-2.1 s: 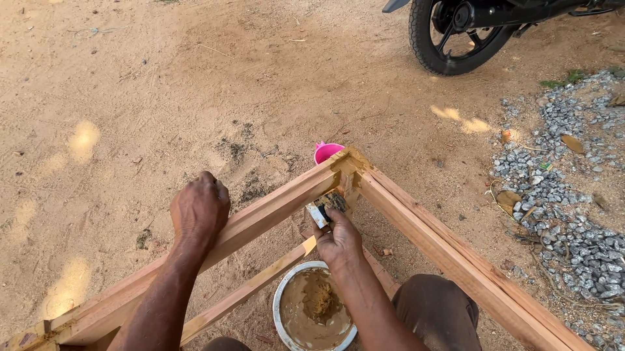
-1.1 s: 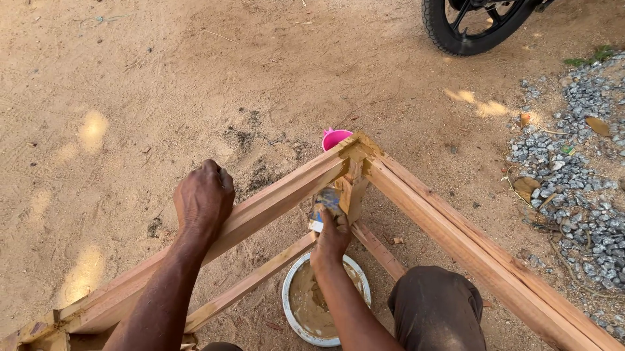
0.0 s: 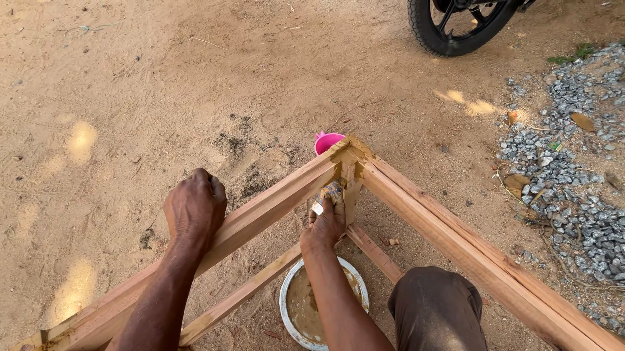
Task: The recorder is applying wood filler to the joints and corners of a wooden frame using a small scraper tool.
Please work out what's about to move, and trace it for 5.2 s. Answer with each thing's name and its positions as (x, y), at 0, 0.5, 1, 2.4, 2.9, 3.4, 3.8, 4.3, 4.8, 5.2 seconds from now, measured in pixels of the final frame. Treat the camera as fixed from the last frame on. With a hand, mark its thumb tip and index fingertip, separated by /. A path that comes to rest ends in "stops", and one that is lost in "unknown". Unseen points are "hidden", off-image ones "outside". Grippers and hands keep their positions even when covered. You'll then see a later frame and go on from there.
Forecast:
small putty-smeared scraper blade: (327, 197) (323, 198) (329, 201) (332, 264) (357, 302) (354, 301) (357, 310) (354, 282) (358, 300) (368, 281)
right hand: (330, 197)/(334, 196) (322, 199)/(327, 198) (329, 205)/(329, 198) (344, 271)/(333, 265) (369, 311)/(353, 305) (370, 305)/(355, 304) (367, 311)/(355, 313) (357, 286)/(352, 300) (362, 306)/(356, 300) (371, 283)/(369, 277)

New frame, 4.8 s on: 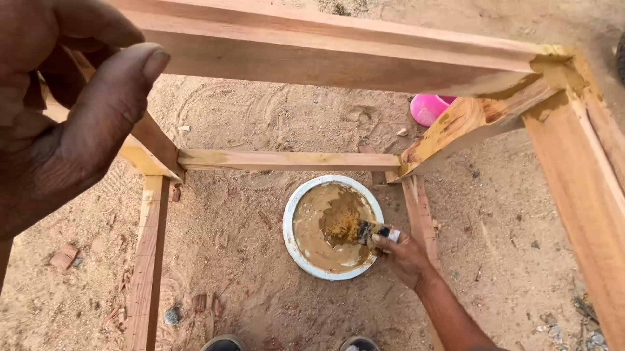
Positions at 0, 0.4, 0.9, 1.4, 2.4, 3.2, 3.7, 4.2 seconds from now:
small putty-smeared scraper blade: (376, 233) (405, 224) (442, 191) (351, 134) outside hidden hidden hidden
left hand: (161, 88)/(135, 54) (84, 64)/(53, 33) outside unknown
right hand: (378, 240)/(373, 231) (409, 228)/(409, 222) (438, 190)/(434, 185) (369, 148)/(354, 129) outside unknown

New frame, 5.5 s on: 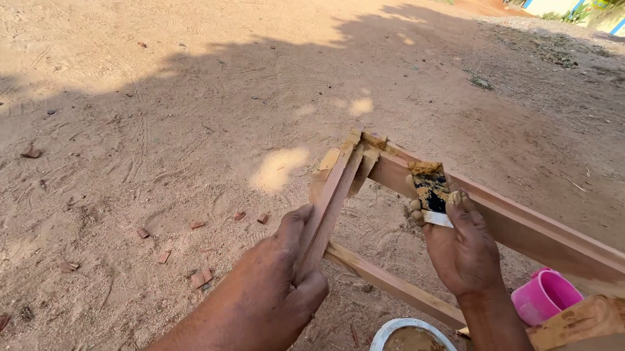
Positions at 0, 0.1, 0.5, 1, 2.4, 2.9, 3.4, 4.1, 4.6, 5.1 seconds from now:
small putty-smeared scraper blade: (431, 193) (428, 181) (388, 181) (385, 176) (386, 168) (389, 169) (381, 169) (393, 207) (399, 206) (409, 209)
left hand: (318, 275)/(303, 218) (316, 274)/(303, 218) (311, 262)/(298, 215) (308, 268)/(299, 222) (333, 255)/(314, 210) (324, 253)/(316, 214) (323, 260)/(315, 219) (324, 254)/(318, 216) (324, 266)/(313, 221) (335, 266)/(326, 226)
right hand: (452, 198)/(436, 181) (445, 198)/(435, 177) (390, 204)/(387, 179) (391, 199)/(382, 174) (401, 193)/(393, 167) (397, 191)/(388, 167) (391, 192)/(392, 171) (398, 229)/(405, 206) (410, 217)/(404, 199) (401, 227)/(416, 202)

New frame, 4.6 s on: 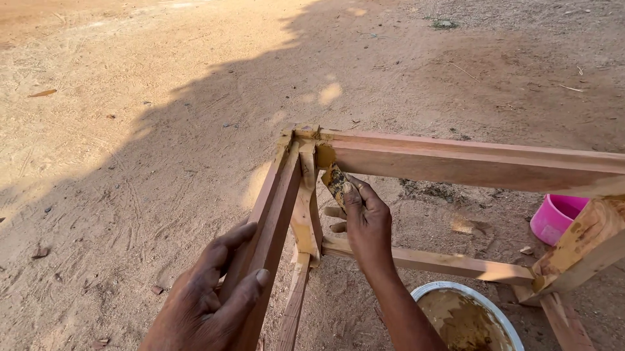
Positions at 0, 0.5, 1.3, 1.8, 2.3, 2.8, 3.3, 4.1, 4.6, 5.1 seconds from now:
small putty-smeared scraper blade: (338, 186) (341, 187) (319, 168) (320, 178) (343, 192) (318, 196) (326, 186) (320, 178) (320, 178) (328, 174)
left hand: (260, 270)/(249, 231) (265, 267)/(259, 232) (259, 270)/(252, 239) (250, 286)/(244, 247) (254, 286)/(249, 251) (249, 276)/(246, 242) (251, 276)/(245, 242) (258, 275)/(248, 244) (255, 291)/(246, 247) (250, 279)/(239, 241)
right hand: (349, 193)/(342, 178) (341, 206)/(343, 178) (336, 185)/(309, 171) (336, 197)/(326, 176) (344, 212)/(341, 199) (332, 201)/(328, 204) (335, 201)/(321, 183) (327, 188)/(308, 176) (333, 191)/(319, 179) (345, 192)/(342, 179)

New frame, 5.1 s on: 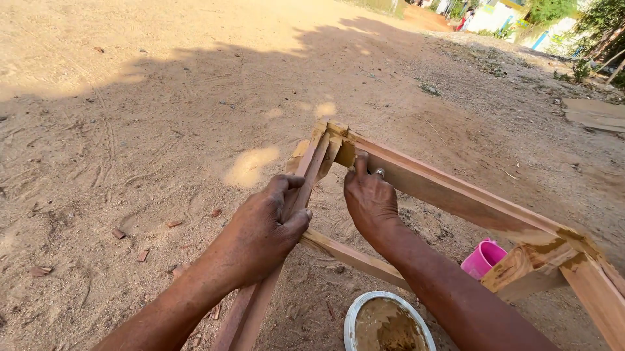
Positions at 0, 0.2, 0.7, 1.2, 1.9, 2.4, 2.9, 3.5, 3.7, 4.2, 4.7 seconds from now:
small putty-smeared scraper blade: (353, 164) (381, 190) (367, 135) (362, 135) (369, 141) (386, 198) (385, 190) (381, 184) (385, 186) (375, 187) (363, 173)
left hand: (307, 214)/(293, 186) (310, 215)/(295, 186) (316, 217)/(307, 190) (316, 219)/(304, 197) (315, 219)/(305, 195) (321, 217)/(306, 191) (337, 226)/(315, 190) (340, 229)/(319, 190) (342, 229)/(321, 190) (346, 233)/(321, 194) (350, 232)/(329, 194)
right hand: (364, 183)/(364, 171) (382, 196)/(385, 184) (371, 139)/(367, 133) (367, 140)/(364, 133) (379, 143)/(376, 135) (395, 199)/(397, 193) (382, 195)/(384, 185) (380, 189)/(380, 182) (384, 192)/(383, 185) (372, 198)/(366, 192) (362, 179)/(364, 167)

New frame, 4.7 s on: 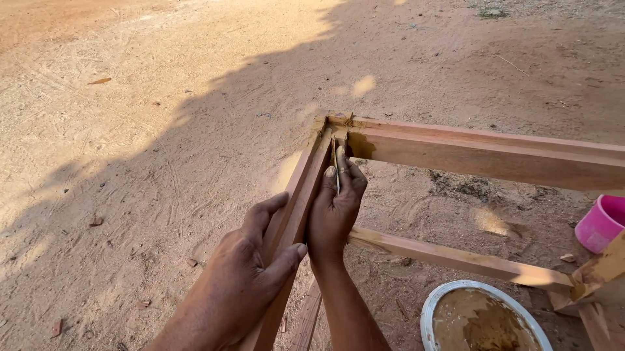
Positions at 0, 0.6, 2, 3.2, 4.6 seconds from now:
small putty-smeared scraper blade: (336, 166) (341, 159) (331, 192) (345, 182) (333, 181)
left hand: (300, 251)/(282, 207) (283, 247)/(265, 205) (283, 258)/(267, 211) (281, 252)/(266, 215) (280, 252)/(259, 213)
right hand: (333, 174)/(338, 158) (338, 168)/(337, 158) (326, 195)/(314, 189) (344, 190)/(346, 175) (328, 195)/(327, 169)

